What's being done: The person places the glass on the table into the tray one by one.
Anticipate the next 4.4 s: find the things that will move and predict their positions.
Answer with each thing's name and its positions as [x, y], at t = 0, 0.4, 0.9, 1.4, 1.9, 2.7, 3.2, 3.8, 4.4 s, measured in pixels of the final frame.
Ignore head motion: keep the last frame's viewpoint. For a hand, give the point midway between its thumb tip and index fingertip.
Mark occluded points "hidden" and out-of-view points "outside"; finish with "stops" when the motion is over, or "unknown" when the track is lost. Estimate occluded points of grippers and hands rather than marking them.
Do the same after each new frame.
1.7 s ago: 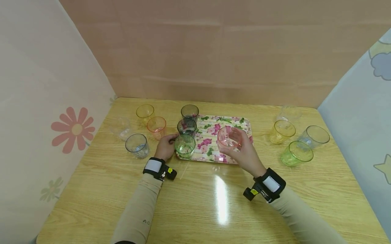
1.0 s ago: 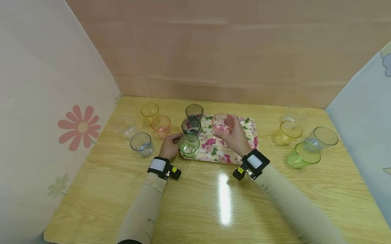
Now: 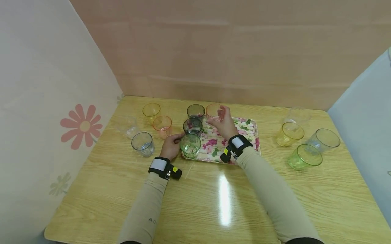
right hand: [217, 112] [217, 113] [216, 114] [217, 113] [218, 113] [225, 111] unknown

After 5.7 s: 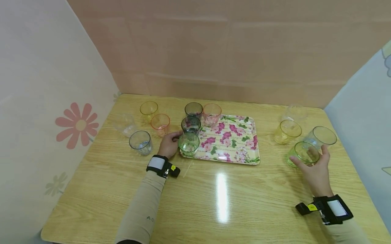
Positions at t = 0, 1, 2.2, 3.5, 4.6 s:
green glass: [303, 155] [303, 155] [284, 145] [242, 136] [217, 132]
right hand: [316, 151] [309, 152] [288, 142] [244, 134] [219, 130]

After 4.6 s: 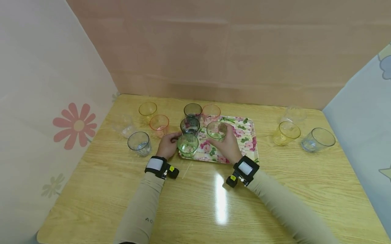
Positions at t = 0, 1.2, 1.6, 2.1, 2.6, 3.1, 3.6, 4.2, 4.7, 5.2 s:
green glass: [216, 133] [211, 131] stops
right hand: [218, 131] [212, 129] [211, 129] [211, 128] [212, 127] [214, 126] [223, 127] [260, 120] [298, 118] [304, 123]

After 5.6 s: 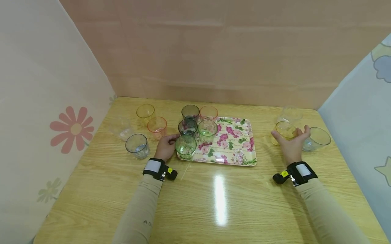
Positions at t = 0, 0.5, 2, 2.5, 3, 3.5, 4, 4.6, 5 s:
yellow glass: [283, 134] [283, 133] [282, 133] [269, 131] [246, 140] [228, 146] [217, 148] [213, 148] [210, 148]
right hand: [297, 127] [292, 130] [287, 130] [273, 129] [248, 138] [229, 145] [218, 149] [214, 148] [212, 148]

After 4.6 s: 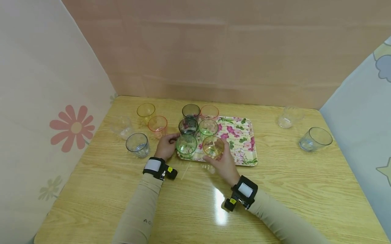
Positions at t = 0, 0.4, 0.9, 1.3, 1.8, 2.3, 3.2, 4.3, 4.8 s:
right hand: [214, 148] [212, 148] [209, 148] [209, 148] [211, 149] [236, 139] [259, 157] stops

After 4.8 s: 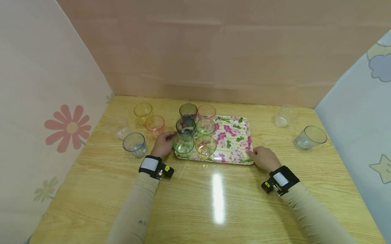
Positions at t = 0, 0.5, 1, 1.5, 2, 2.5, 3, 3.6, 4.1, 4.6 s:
blue glass: [135, 144] [135, 144] [135, 144] [135, 144] [135, 144] [136, 145] [136, 145] [138, 145] [139, 143] [159, 143]
left hand: [178, 135] [176, 132] [159, 125] [127, 127] [131, 136] [135, 141] [139, 142] [141, 142] [143, 142] [164, 144]
right hand: [256, 158] [256, 157] [256, 157] [256, 157] [256, 157] [256, 158] [256, 158] [257, 158] [258, 152] [262, 133]

